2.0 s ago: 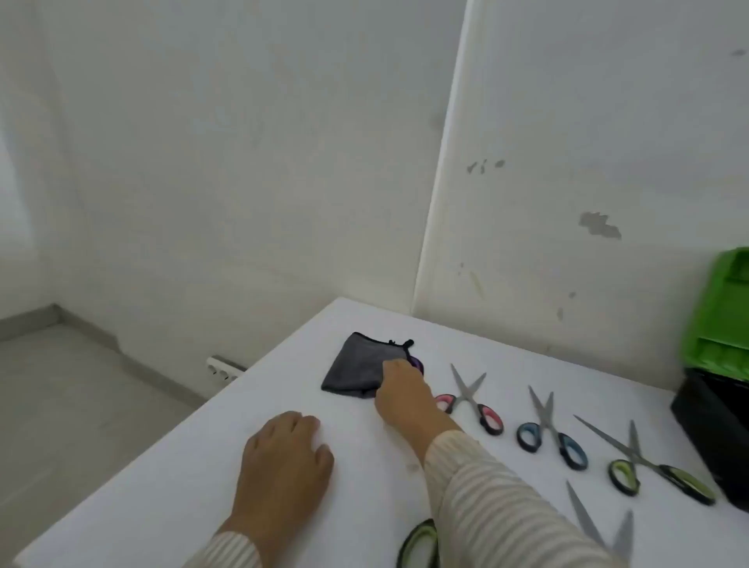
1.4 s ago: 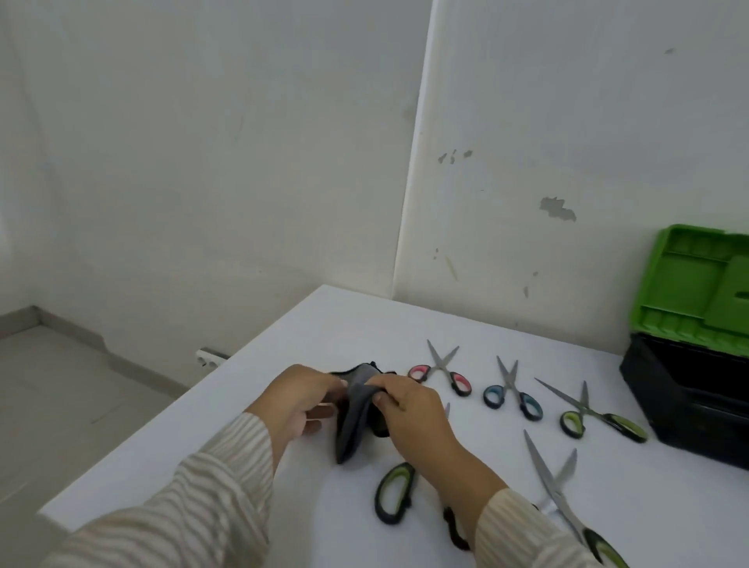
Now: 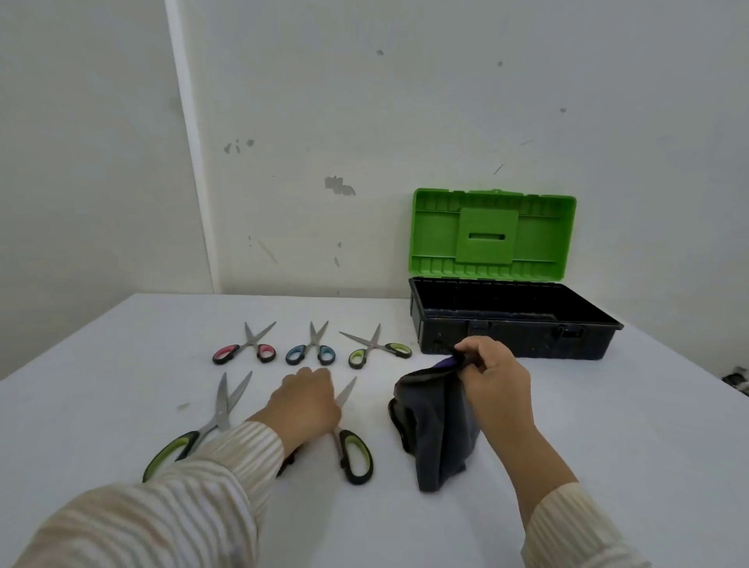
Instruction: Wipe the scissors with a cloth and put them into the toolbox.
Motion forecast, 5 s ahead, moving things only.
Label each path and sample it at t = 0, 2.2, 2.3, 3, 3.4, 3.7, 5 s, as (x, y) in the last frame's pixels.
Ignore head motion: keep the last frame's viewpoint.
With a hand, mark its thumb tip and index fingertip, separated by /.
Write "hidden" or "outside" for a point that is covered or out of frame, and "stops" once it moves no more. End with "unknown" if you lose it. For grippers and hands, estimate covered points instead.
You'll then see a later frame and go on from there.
dark gray and purple cloth: (435, 422) (414, 413) (404, 433) (404, 421) (411, 430) (400, 421) (399, 428)
large scissors with black and green handles: (330, 422) (343, 393) (349, 393) (349, 398) (336, 369) (351, 345) (348, 386)
left hand: (335, 405)/(328, 394) (342, 385)/(333, 400) (343, 386)/(338, 403) (344, 389)/(338, 406) (324, 364)/(326, 384) (289, 323)/(324, 338) (344, 367)/(343, 381)
right hand: (471, 368)/(453, 348) (346, 359)/(337, 357) (362, 346)/(353, 344) (388, 337)/(377, 330) (353, 371)/(362, 385) (363, 346)/(370, 375) (351, 367)/(341, 365)

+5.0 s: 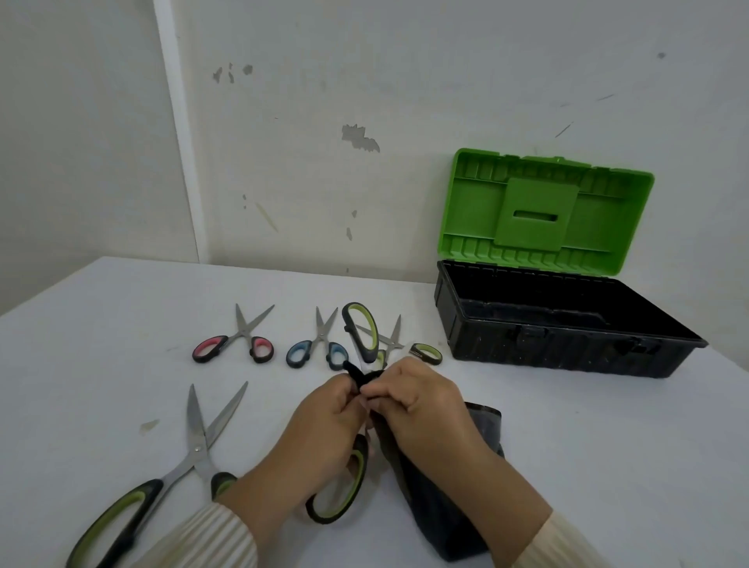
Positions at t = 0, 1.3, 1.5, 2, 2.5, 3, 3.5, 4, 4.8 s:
dark gray and purple cloth: (445, 490) (456, 454) (449, 465) (445, 471) (445, 466) (431, 476) (454, 447) (439, 475) (437, 469)
large scissors with black and green handles: (365, 404) (372, 368) (381, 360) (353, 366) (346, 383) (361, 397) (376, 415) (363, 407) (382, 345)
left hand: (366, 390)/(366, 412) (370, 377)/(386, 374) (354, 384)/(370, 360) (349, 380)/(353, 356) (353, 384)/(352, 407) (371, 405)/(360, 434) (375, 416)/(358, 443) (370, 412)/(350, 441) (303, 324)/(341, 347)
right hand: (377, 392)/(364, 388) (461, 346)/(448, 336) (448, 322)/(419, 372) (403, 396)/(399, 409) (422, 368)/(418, 364) (373, 402)/(362, 402) (462, 336)/(458, 325) (379, 399)/(359, 397) (403, 360)/(400, 390)

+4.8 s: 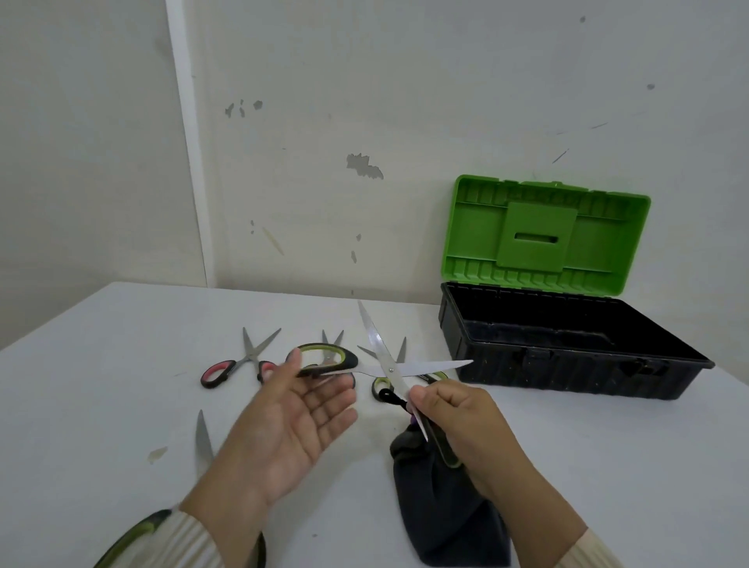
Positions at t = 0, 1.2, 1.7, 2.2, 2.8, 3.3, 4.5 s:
dark gray and purple cloth: (447, 498) (450, 506) (468, 477) (454, 492) (461, 478) (449, 498) (464, 487)
large scissors with black and green handles: (390, 370) (389, 427) (386, 427) (389, 431) (338, 375) (406, 360) (522, 314)
left hand: (312, 350)/(349, 372) (382, 440)/(379, 444) (377, 434)/(381, 443) (377, 442)/(385, 442) (340, 376)/(349, 380) (372, 400)/(389, 387) (483, 414)/(474, 388)
right hand: (411, 385)/(408, 415) (396, 391)/(386, 390) (475, 354)/(465, 353) (420, 383)/(411, 390) (352, 433)/(345, 439) (400, 402)/(390, 411) (534, 317)/(530, 326)

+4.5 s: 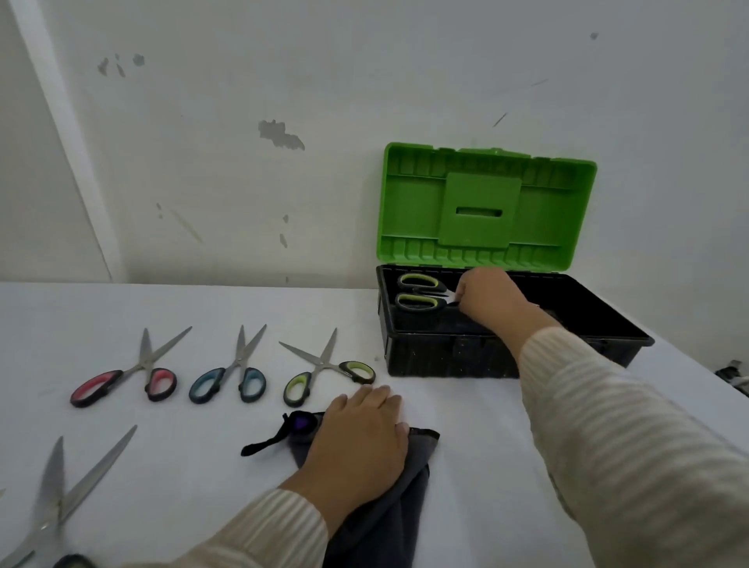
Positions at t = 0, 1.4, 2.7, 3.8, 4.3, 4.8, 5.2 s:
dark gray and purple cloth: (380, 498) (348, 485) (346, 508) (330, 508) (326, 542) (328, 539) (319, 523)
large scissors with black and green handles: (454, 297) (388, 332) stops
large scissors with black and green handles: (47, 529) (48, 532) (235, 446) (243, 463) (233, 421) (220, 406) (247, 443)
left hand: (403, 415)/(400, 383) outside/(7, 561) (228, 458)/(215, 491) (233, 465)/(209, 505) (200, 427)/(212, 444) (223, 419)/(240, 424) (238, 448)/(230, 473)
right hand: (470, 299)/(466, 310) (364, 424)/(353, 413) (231, 432)/(221, 431) (293, 392)/(285, 384) (257, 442)/(259, 455) (234, 443)/(243, 458) (286, 408)/(267, 391)

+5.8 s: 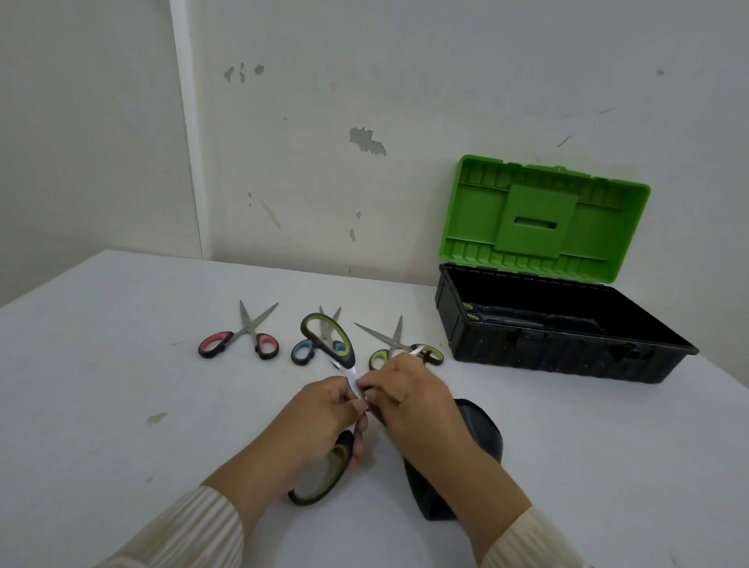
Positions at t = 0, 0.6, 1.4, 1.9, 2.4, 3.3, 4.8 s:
dark gray and purple cloth: (456, 459) (434, 450) (447, 447) (464, 449) (464, 448) (445, 468) (448, 465)
large scissors with black and green handles: (360, 401) (333, 358) (347, 389) (365, 398) (363, 398) (353, 381) (368, 385)
left hand: (360, 402)/(362, 417) (327, 361)/(331, 361) (347, 385)/(339, 414) (368, 394)/(352, 424) (362, 392)/(342, 417) (346, 372)/(348, 396) (371, 419)/(394, 401)
right hand: (372, 382)/(357, 376) (413, 347)/(400, 371) (437, 356)/(432, 359) (378, 372)/(367, 374) (375, 376)/(363, 374) (380, 396)/(385, 410) (380, 368)/(371, 363)

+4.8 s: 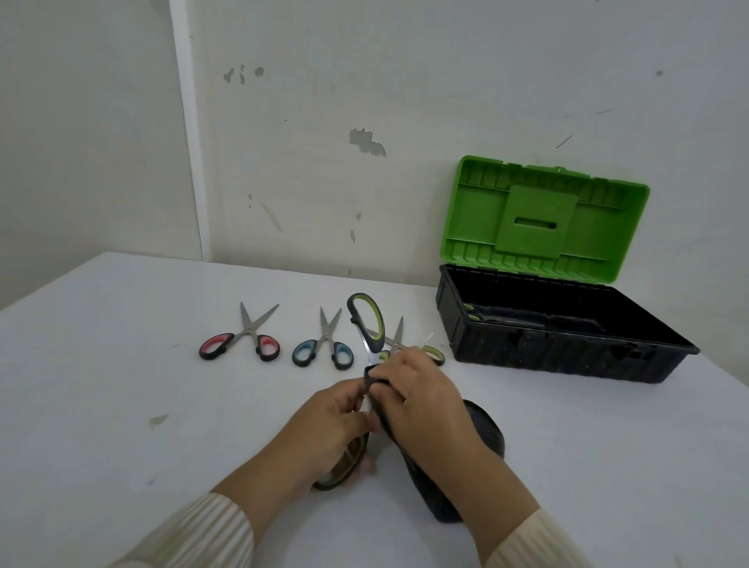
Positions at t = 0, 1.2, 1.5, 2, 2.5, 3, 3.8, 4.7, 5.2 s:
dark gray and purple cloth: (451, 466) (440, 463) (436, 455) (438, 459) (439, 460) (440, 452) (443, 458) stops
large scissors with black and green handles: (370, 386) (375, 381) (384, 386) (325, 339) (343, 367) (338, 343) (407, 349) (529, 310) (506, 315)
left hand: (373, 420)/(396, 402) (369, 414)/(396, 389) (371, 423)/(403, 393) (335, 369)/(347, 344) (278, 319)/(285, 322) (266, 330)/(272, 327) (355, 369)/(370, 363) (481, 394)/(471, 377) (478, 393)/(470, 377)
right hand: (381, 369)/(373, 364) (388, 358)/(379, 346) (413, 350)/(405, 341) (388, 372)/(407, 406) (397, 375)/(393, 404) (396, 370)/(387, 379) (423, 352)/(418, 326) (539, 309)/(537, 316) (521, 301)/(516, 307)

